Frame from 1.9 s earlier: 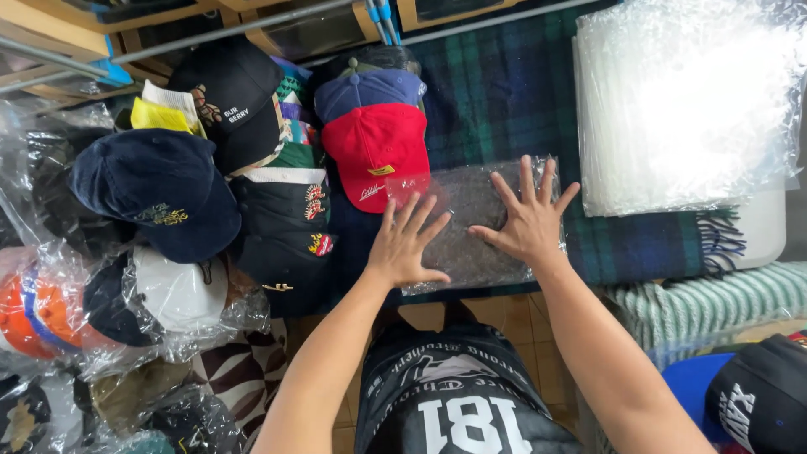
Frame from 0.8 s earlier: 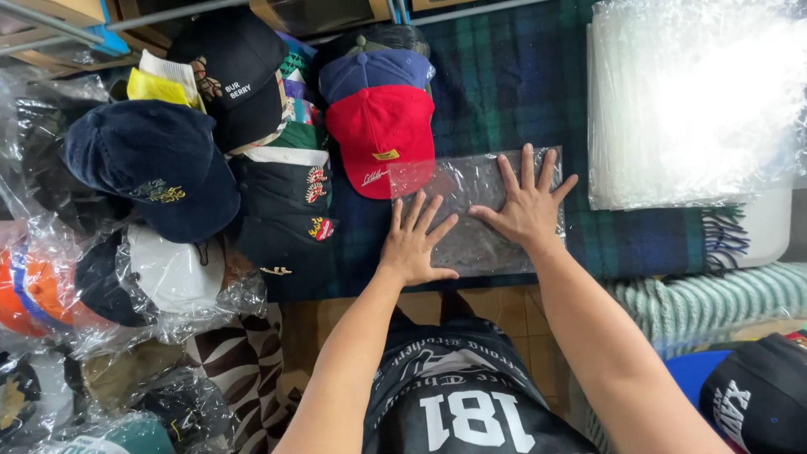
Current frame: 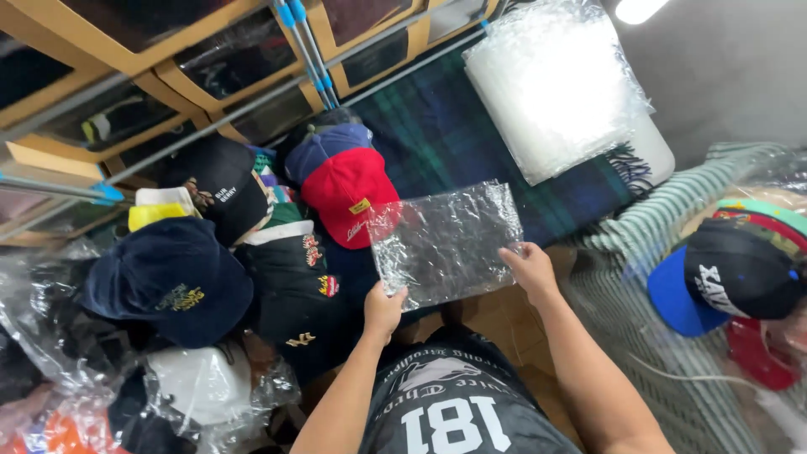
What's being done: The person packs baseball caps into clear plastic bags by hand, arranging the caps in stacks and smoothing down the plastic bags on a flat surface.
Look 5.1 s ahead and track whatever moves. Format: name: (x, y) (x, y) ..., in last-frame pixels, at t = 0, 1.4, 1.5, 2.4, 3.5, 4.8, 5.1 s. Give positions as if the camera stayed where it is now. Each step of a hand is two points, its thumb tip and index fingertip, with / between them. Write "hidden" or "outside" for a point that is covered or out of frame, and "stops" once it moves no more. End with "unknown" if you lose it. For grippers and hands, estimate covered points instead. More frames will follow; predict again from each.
clear plastic bag: (446, 245) (578, 91) (584, 85) (556, 91) (549, 93) stops
left hand: (408, 290)/(391, 283) (538, 110)/(522, 76) (551, 103)/(525, 65) (595, 107)/(535, 73) (572, 110)/(527, 84) (553, 102)/(532, 58) (554, 107)/(521, 60)
right hand: (491, 256)/(513, 247) (635, 117)/(640, 136) (653, 88)/(672, 96) (585, 56)/(596, 30) (526, 71)/(528, 44) (541, 75)/(554, 33) (534, 70)/(548, 34)

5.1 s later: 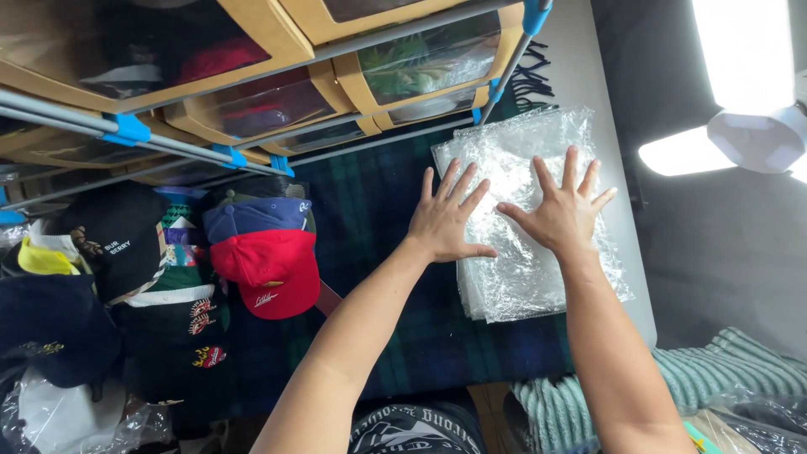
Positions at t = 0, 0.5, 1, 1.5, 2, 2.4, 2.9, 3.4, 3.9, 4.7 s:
navy cap with yellow embroidery: (53, 328) (53, 328) (53, 328) (53, 328) (53, 328) (53, 328) (53, 328) (53, 328) (53, 328) (213, 394)
left hand: (499, 260)/(488, 183) (421, 325)/(411, 269) (307, 407)/(291, 361) (233, 449)/(241, 425) (205, 444)/(216, 405) outside/(203, 415) (226, 426)/(226, 396) outside/(181, 428) outside/(8, 446) outside/(96, 453)
right hand: (494, 204)/(536, 158) (407, 322)/(417, 274) (388, 385)/(381, 320) (315, 405)/(332, 346) (323, 404)/(330, 352) (312, 412)/(320, 358) (329, 397)/(327, 348) (302, 387)/(316, 356) (79, 361)/(145, 346) (272, 397)/(279, 369)

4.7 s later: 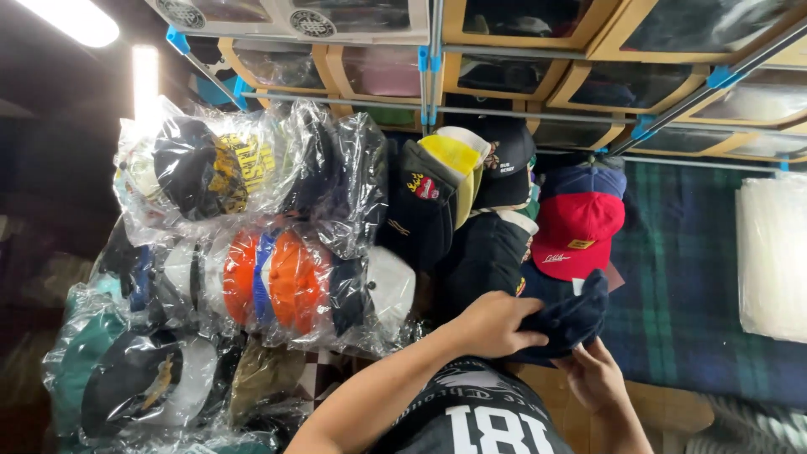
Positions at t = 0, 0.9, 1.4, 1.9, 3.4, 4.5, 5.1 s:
navy cap with yellow embroidery: (564, 315) (578, 274) stops
nested stack of black, gray and yellow caps: (431, 195) (431, 195) (431, 195) (422, 191) (470, 176) (516, 212) (689, 223)
bagged black cap with red logo: (359, 177) (359, 177) (326, 174) (325, 172) (374, 184) stops
left hand: (547, 337)/(528, 320) (440, 234)/(402, 216) (294, 190)/(276, 178) (288, 187)/(278, 179) (439, 252)/(432, 214) (448, 168)/(447, 180) (495, 205)/(467, 182)
right hand: (574, 342)/(571, 322) (569, 309)/(590, 336) (478, 280)/(488, 281) (423, 228)/(467, 206) (498, 200)/(514, 211) (567, 258)/(563, 241) (702, 269)/(690, 260)

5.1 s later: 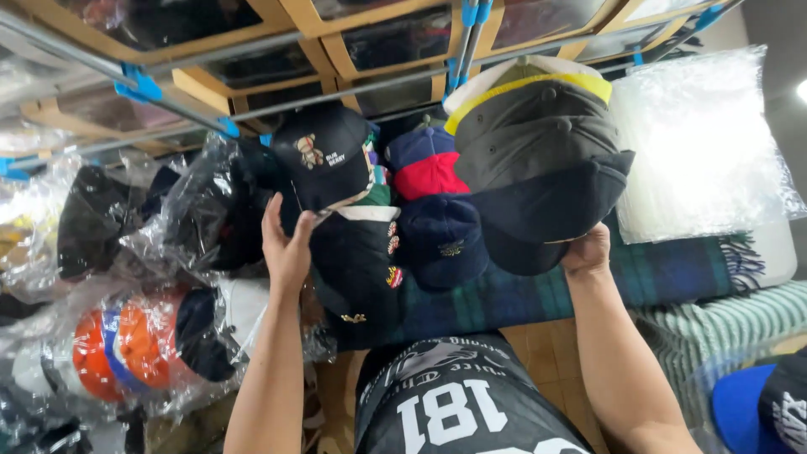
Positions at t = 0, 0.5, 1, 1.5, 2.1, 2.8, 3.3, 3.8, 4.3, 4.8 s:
nested stack of black, gray and yellow caps: (536, 161) (437, 172) (444, 166) (426, 160) stops
white cap with tan brim: (246, 313) (246, 313) (246, 313) (240, 327) (237, 326) (430, 217) (461, 213) (521, 192) (512, 203) (507, 221)
clear plastic bag: (250, 328) (250, 328) (250, 328) (249, 344) (247, 344) (416, 227) (465, 212) (462, 209) (430, 223) (424, 244)
left hand: (311, 216)/(280, 196) (342, 215)/(317, 189) (328, 250)/(284, 217) (236, 354)/(184, 319) (160, 371)/(126, 320) (261, 350)/(240, 271) (414, 288)/(416, 294) (301, 303)/(301, 296) (267, 296)/(269, 315) (259, 299)/(268, 304)
right hand: (554, 209)/(544, 200) (474, 190)/(463, 200) (489, 194)/(502, 189) (389, 244)/(416, 234) (291, 344)/(292, 278) (468, 272)/(450, 260) (532, 239)/(528, 242) (587, 215)/(584, 226) (575, 224)/(574, 236) (575, 235)/(576, 249)

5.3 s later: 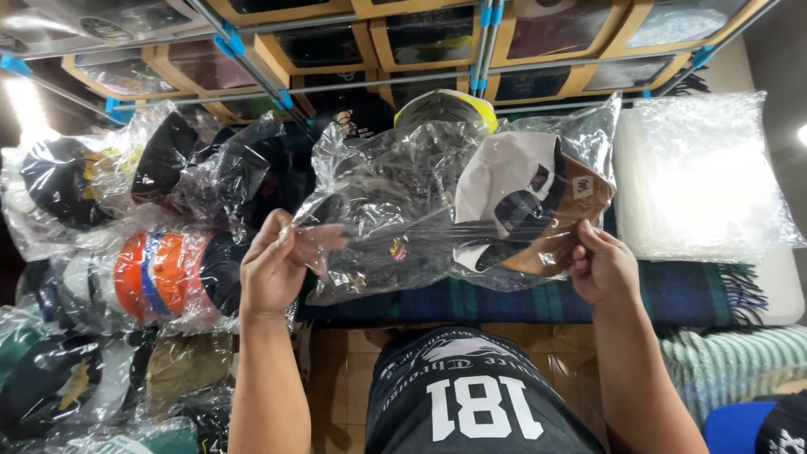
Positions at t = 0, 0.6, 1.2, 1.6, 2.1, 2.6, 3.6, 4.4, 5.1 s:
white cap with tan brim: (530, 202) (538, 198) (535, 208) (519, 230) (503, 223) (442, 259) (331, 222) (380, 246) (367, 270)
clear plastic bag: (456, 204) (472, 213) (480, 213) (470, 225) (434, 229) (483, 259) (564, 177) (532, 177) (532, 177)
left hand: (288, 236)/(287, 247) (299, 248)/(296, 256) (379, 250)/(332, 177) (392, 299)/(334, 172) (443, 263)/(453, 229) (417, 258)/(418, 235) (270, 253)/(268, 208) (319, 219)/(320, 219) (357, 316)/(331, 265)
right hand: (584, 222)/(580, 234) (584, 222)/(586, 233) (589, 227)/(591, 241) (578, 235)/(585, 252) (564, 232)/(575, 260) (581, 220)/(576, 231) (635, 141)/(625, 148) (419, 309)/(425, 291) (363, 295)/(393, 301)

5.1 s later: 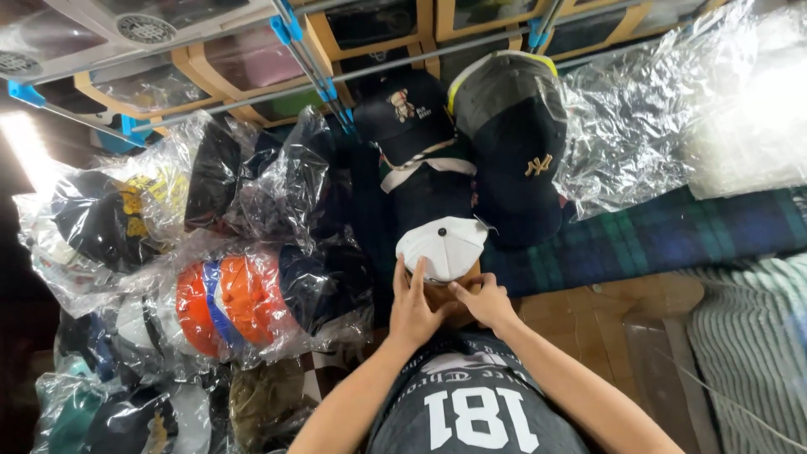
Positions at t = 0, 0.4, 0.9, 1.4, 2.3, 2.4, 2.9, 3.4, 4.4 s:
white cap with tan brim: (441, 256) (443, 236) (438, 241) stops
clear plastic bag: (637, 124) (637, 124) (643, 125) (677, 206) (694, 178) (686, 182) (706, 171) (683, 211) (688, 219)
left hand: (456, 305)/(419, 256) (444, 261)/(421, 229) (549, 229)/(516, 192) (586, 211)/(557, 207) (579, 285)/(612, 240) (553, 300)/(602, 258) (620, 282)/(596, 225) (582, 257)/(571, 265) (590, 191)/(589, 189)
right hand: (449, 283)/(474, 283) (466, 262)/(478, 242) (670, 180)/(679, 175) (697, 228)/(686, 209) (697, 218)/(681, 214) (710, 233)/(688, 225) (702, 240)/(699, 240) (695, 239)/(705, 224) (702, 202)/(700, 201)

